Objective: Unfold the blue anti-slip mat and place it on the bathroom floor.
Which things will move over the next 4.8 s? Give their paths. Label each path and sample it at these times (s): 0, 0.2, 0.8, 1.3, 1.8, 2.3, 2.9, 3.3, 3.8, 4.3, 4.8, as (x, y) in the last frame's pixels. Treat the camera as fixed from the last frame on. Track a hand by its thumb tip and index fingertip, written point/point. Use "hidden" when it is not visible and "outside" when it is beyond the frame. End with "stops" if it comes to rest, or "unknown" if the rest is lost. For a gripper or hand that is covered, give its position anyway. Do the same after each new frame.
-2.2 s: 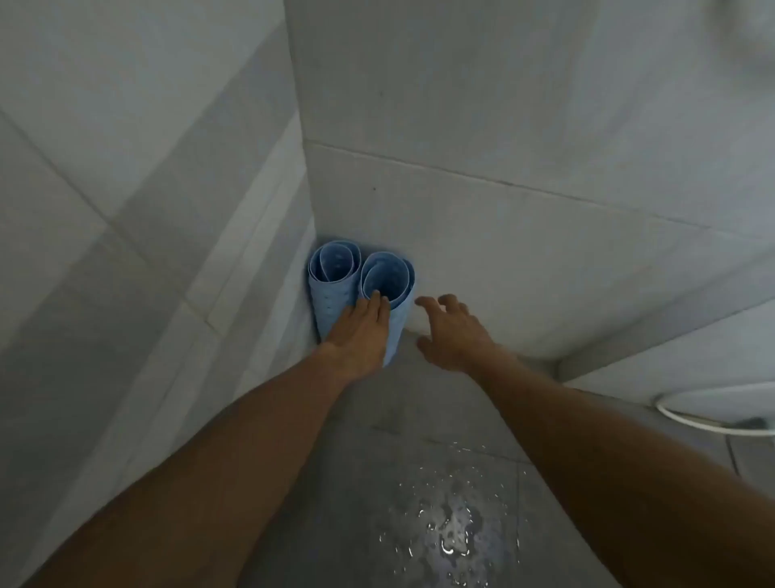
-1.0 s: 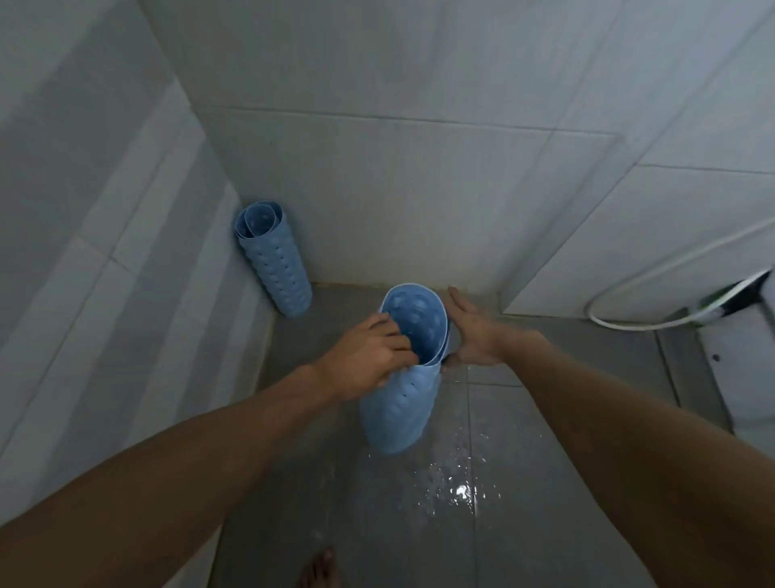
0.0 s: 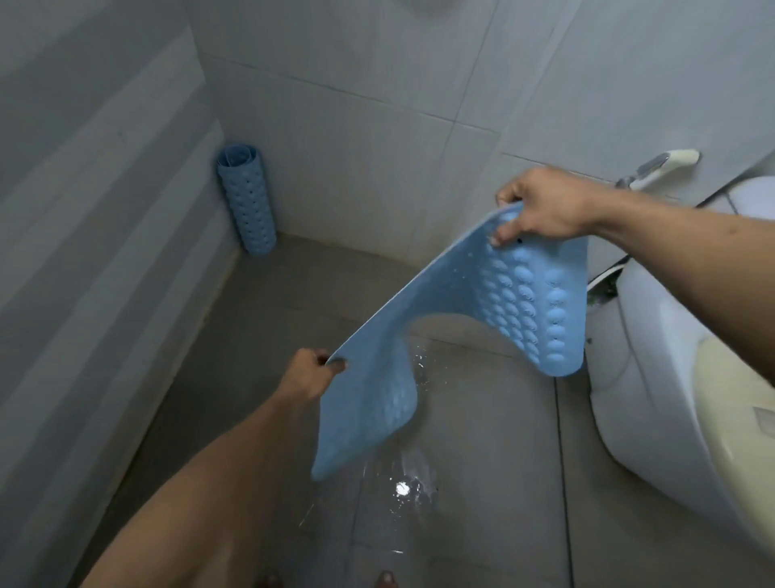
blue anti-slip mat: (434, 297) (372, 347) (379, 407) (371, 358) (364, 354) (373, 340) stops
left hand: (344, 364)/(336, 376) (297, 342)/(285, 351) (304, 343)/(291, 332) (321, 293)/(308, 268) (340, 334)/(327, 314) (347, 322)/(336, 302) (329, 319)/(323, 301) (330, 319)/(325, 300) (316, 278)/(310, 266) (321, 283)/(310, 271) (323, 291)/(319, 276)
right hand: (496, 247)/(524, 230) (491, 310)/(509, 296) (448, 377)/(451, 370) (442, 317)/(451, 306) (415, 349)/(426, 335) (420, 344)/(432, 331) (368, 342)/(382, 327) (367, 335)/(382, 321) (334, 286)/(344, 275) (335, 286)/(348, 277) (336, 289)/(350, 278)

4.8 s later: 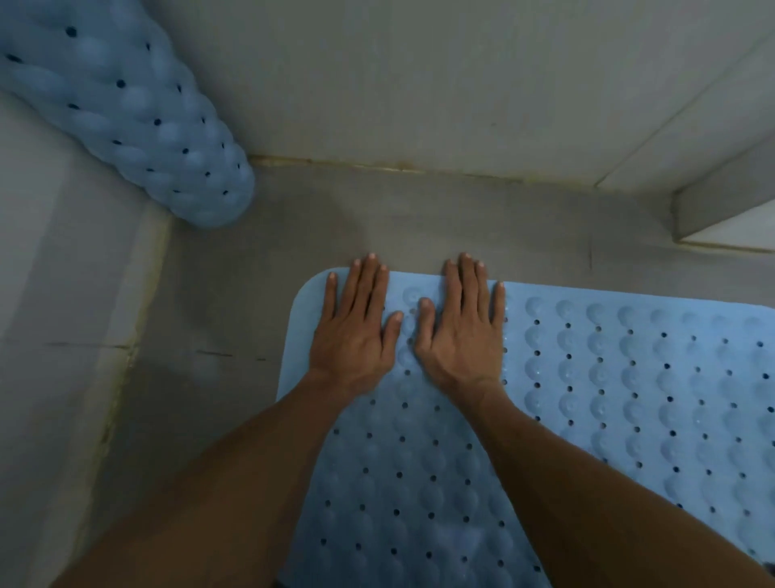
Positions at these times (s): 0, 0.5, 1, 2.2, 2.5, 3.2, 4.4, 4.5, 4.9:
left hand: (394, 312)/(376, 267) (393, 312)/(377, 266) (602, 342)/(567, 286) (651, 347)/(598, 287) (451, 438)/(412, 385) (410, 447)/(375, 395) (678, 496)/(654, 435) (681, 496)/(655, 434) (680, 453)/(652, 392)
right hand: (428, 301)/(458, 262) (424, 301)/(456, 262) (672, 370)/(699, 329) (666, 349)/(696, 313) (523, 446)/(556, 393) (451, 460)/(473, 406) (753, 509)/(773, 460) (749, 512)/(773, 463) (729, 465)/(753, 418)

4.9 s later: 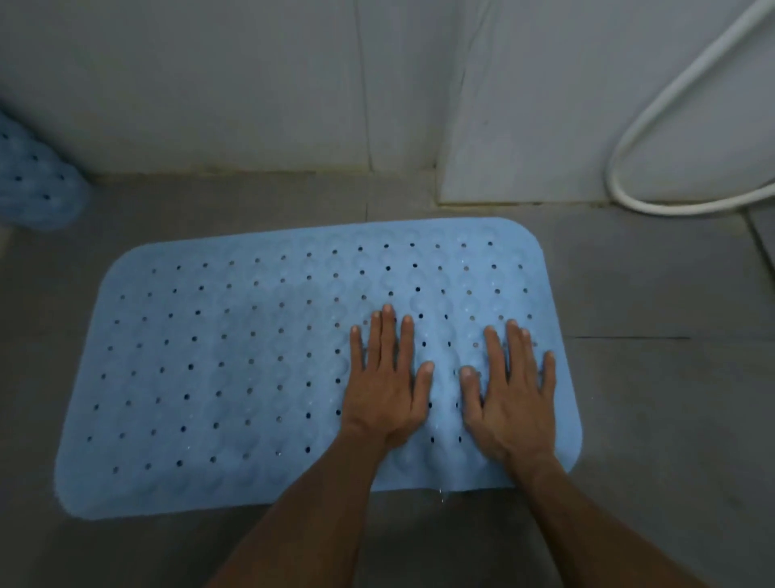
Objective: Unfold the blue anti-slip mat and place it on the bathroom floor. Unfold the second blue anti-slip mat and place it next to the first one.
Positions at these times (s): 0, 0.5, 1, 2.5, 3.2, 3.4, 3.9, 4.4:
left hand: (423, 365)/(400, 317) (427, 425)/(411, 369) (433, 379)/(405, 344) (439, 358)/(409, 335) (119, 361)/(105, 299) outside unknown
right hand: (468, 372)/(494, 332) (481, 433)/(510, 390) (488, 394)/(515, 377) (491, 363)/(513, 350) (307, 345)/(339, 308) (66, 304)/(171, 249) unknown

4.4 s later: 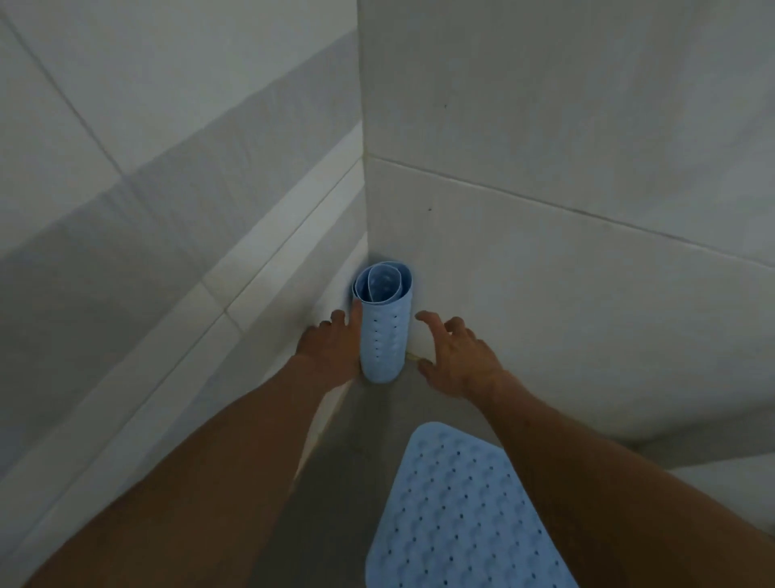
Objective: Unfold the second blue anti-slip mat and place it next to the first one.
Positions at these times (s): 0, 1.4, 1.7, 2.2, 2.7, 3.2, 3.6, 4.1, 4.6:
blue anti-slip mat: (384, 321) (545, 519) outside outside outside outside outside outside outside
left hand: (358, 346)/(356, 294) (578, 528)/(585, 510) outside outside outside unknown
right hand: (420, 361)/(421, 314) outside/(674, 518) outside outside outside outside outside outside outside

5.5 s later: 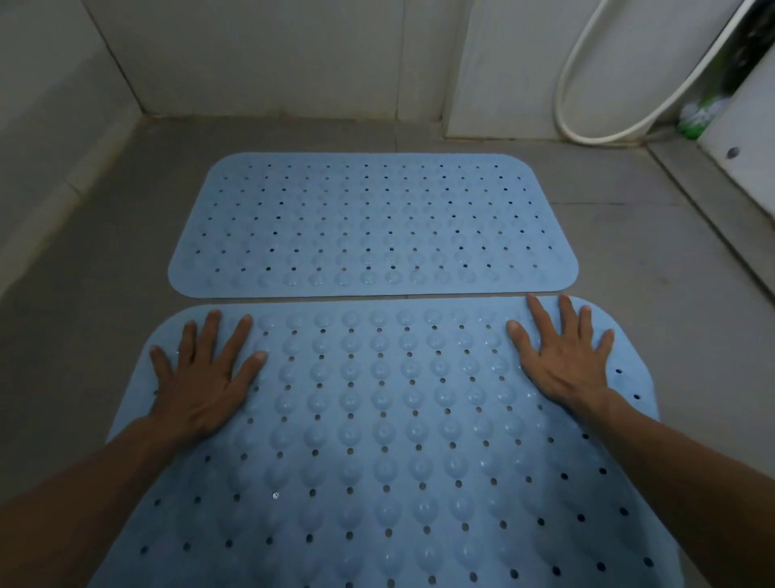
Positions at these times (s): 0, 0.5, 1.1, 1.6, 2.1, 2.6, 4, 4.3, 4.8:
left hand: (259, 355)/(245, 317) (260, 342)/(251, 304) (226, 326)/(201, 293) (240, 329)/(229, 309) (261, 334)/(245, 297) (262, 334)/(250, 299) (451, 314)/(425, 299) (455, 316)/(422, 302) (456, 318)/(428, 305)
right hand: (514, 324)/(535, 297) (511, 319)/(536, 294) (289, 325)/(315, 293) (289, 320)/(318, 302) (291, 325)/(322, 306) (289, 322)/(318, 304) (502, 310)/(509, 314) (493, 313)/(502, 313) (497, 328)/(498, 313)

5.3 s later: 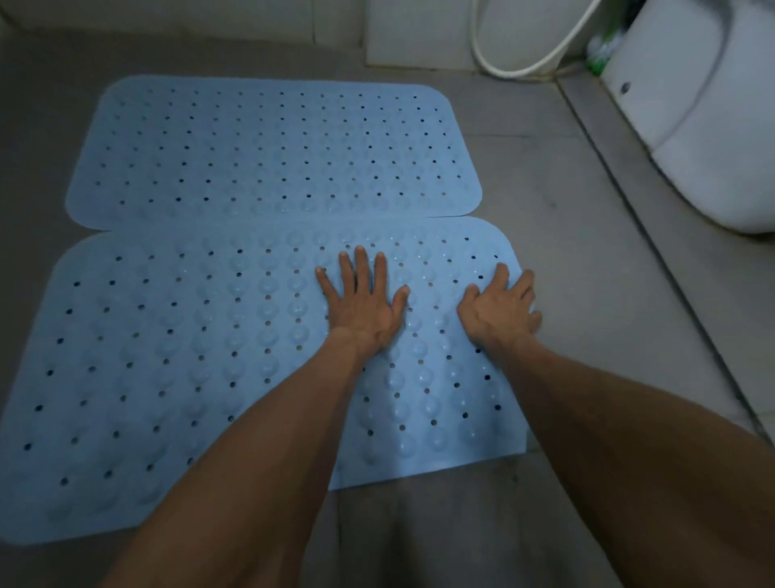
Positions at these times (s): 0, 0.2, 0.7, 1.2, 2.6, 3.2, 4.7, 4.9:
left hand: (402, 285)/(375, 252) (404, 286)/(376, 253) (405, 293)/(378, 257) (182, 373)/(159, 348) (145, 360)/(126, 349) (252, 338)/(219, 322) (419, 330)/(381, 298) (419, 324)/(383, 295)
right hand: (474, 288)/(501, 269) (481, 283)/(527, 287) (510, 354)/(549, 320) (279, 351)/(291, 317) (204, 356)/(232, 348) (365, 367)/(376, 331) (446, 325)/(465, 291) (442, 325)/(461, 288)

